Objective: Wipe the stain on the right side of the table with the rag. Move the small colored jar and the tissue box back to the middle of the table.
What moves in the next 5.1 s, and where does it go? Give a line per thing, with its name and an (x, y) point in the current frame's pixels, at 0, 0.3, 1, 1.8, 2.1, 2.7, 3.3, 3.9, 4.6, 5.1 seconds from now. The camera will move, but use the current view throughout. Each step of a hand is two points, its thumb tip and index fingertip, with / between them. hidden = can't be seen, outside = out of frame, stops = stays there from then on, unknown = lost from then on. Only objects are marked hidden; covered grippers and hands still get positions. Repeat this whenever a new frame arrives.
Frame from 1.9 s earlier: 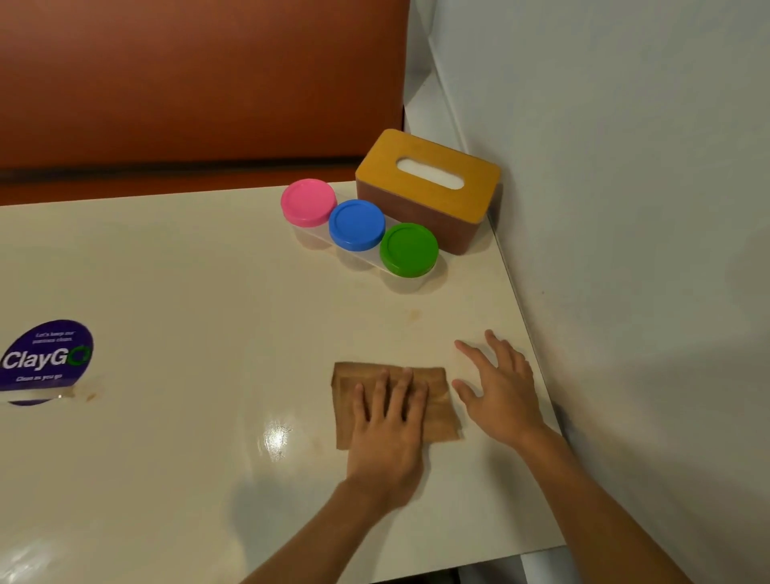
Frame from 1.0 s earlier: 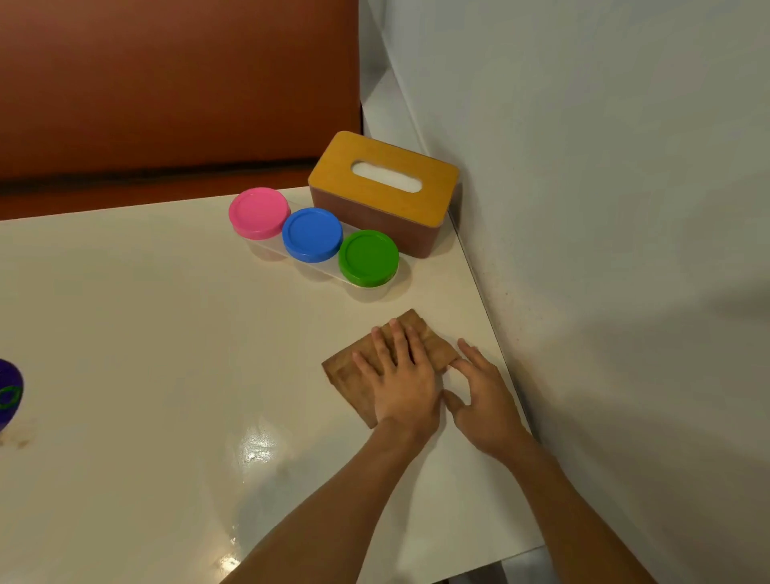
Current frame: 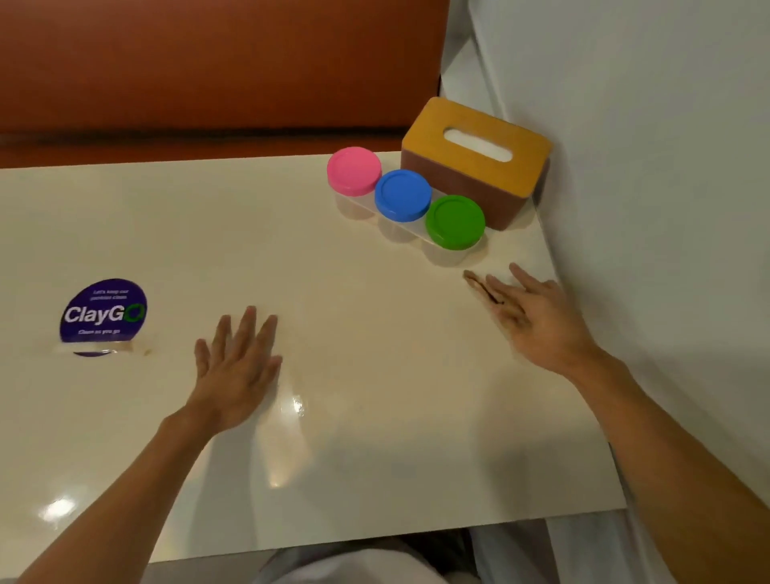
brown rag: (496, 299) (502, 328) (327, 482) (408, 430) (462, 387) (522, 304) (524, 300) stops
three-jar set with pink, blue and green lids: (402, 205) (402, 205) (402, 205) (402, 205) (402, 205) (402, 205) (402, 205) (402, 205) (397, 210) (325, 216)
left hand: (275, 358)/(270, 317) (273, 359)/(268, 319) (273, 360)/(269, 320) (366, 441)/(397, 411) (458, 385)/(457, 354) (513, 314)/(492, 299) (519, 322)/(496, 308) (343, 172)/(337, 174) (366, 167)/(339, 157) (246, 173)/(235, 178)
right hand: (498, 307)/(490, 276) (468, 340)/(474, 303) (300, 529)/(276, 469) (401, 419)/(379, 404) (471, 351)/(464, 332) (526, 265)/(530, 256) (544, 268)/(549, 247) (484, 218)/(485, 206) (447, 212)/(461, 210) (397, 199)/(399, 198)

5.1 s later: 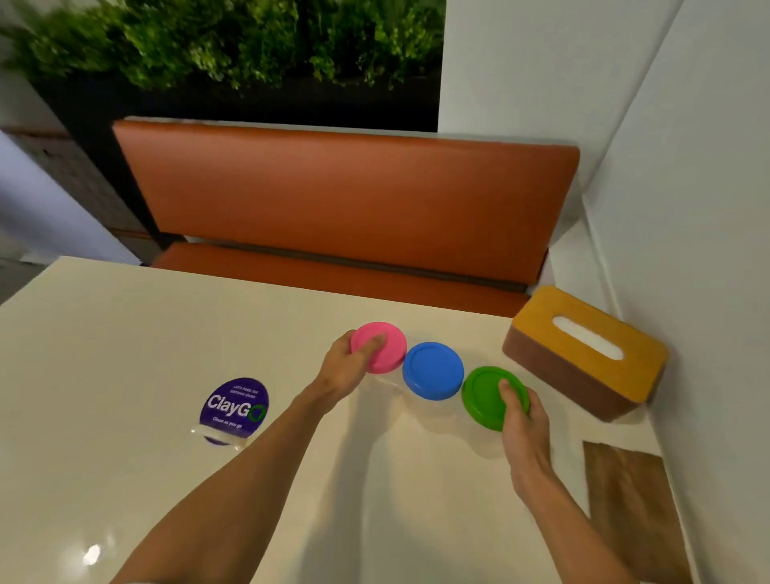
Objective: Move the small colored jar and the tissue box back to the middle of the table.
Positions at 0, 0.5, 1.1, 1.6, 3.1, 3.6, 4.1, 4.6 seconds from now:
three-jar set with pink, blue and green lids: (433, 374) (293, 352) (262, 307) (270, 299) stops
brown tissue box with yellow lid: (585, 350) (585, 350) (585, 350) (585, 350) (585, 350) (585, 350) (570, 352) (567, 358)
left hand: (382, 332)/(369, 328) (235, 321)/(235, 319) (215, 283)/(212, 283) (226, 275)/(225, 277) (306, 334)/(315, 312) (478, 382)/(466, 359) (559, 347)/(531, 354) (560, 343)/(532, 353)
right hand: (504, 380)/(505, 377) (351, 347)/(358, 348) (304, 295)/(319, 296) (309, 283)/(323, 283) (375, 364)/(360, 355) (558, 354)/(546, 349) (600, 307)/(597, 300) (572, 297)/(578, 313)

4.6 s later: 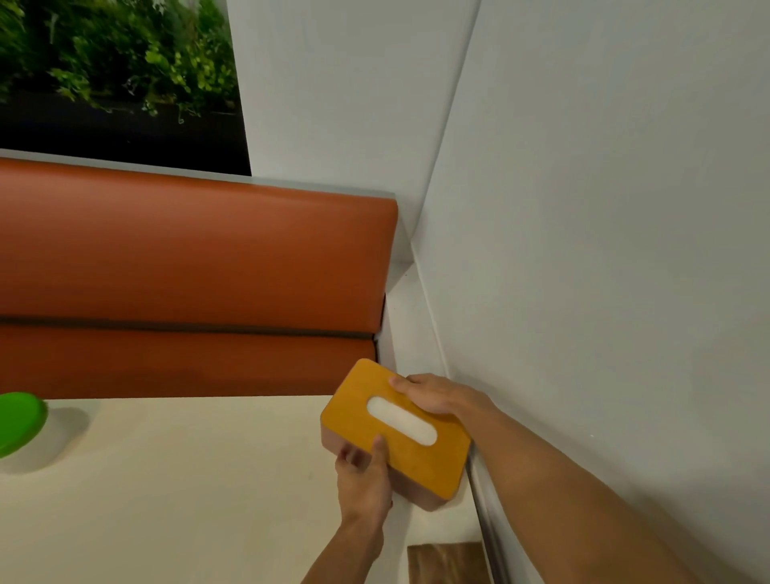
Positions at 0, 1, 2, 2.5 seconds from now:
brown tissue box with yellow lid: (397, 430) (317, 435) (315, 451) (314, 450)
left hand: (376, 432)/(353, 443) (272, 401)/(267, 408) (266, 418)/(262, 422) (261, 423)/(259, 425)
right hand: (387, 373)/(401, 381) (345, 405)/(353, 402) (338, 426)/(346, 419) (338, 430)/(347, 429)

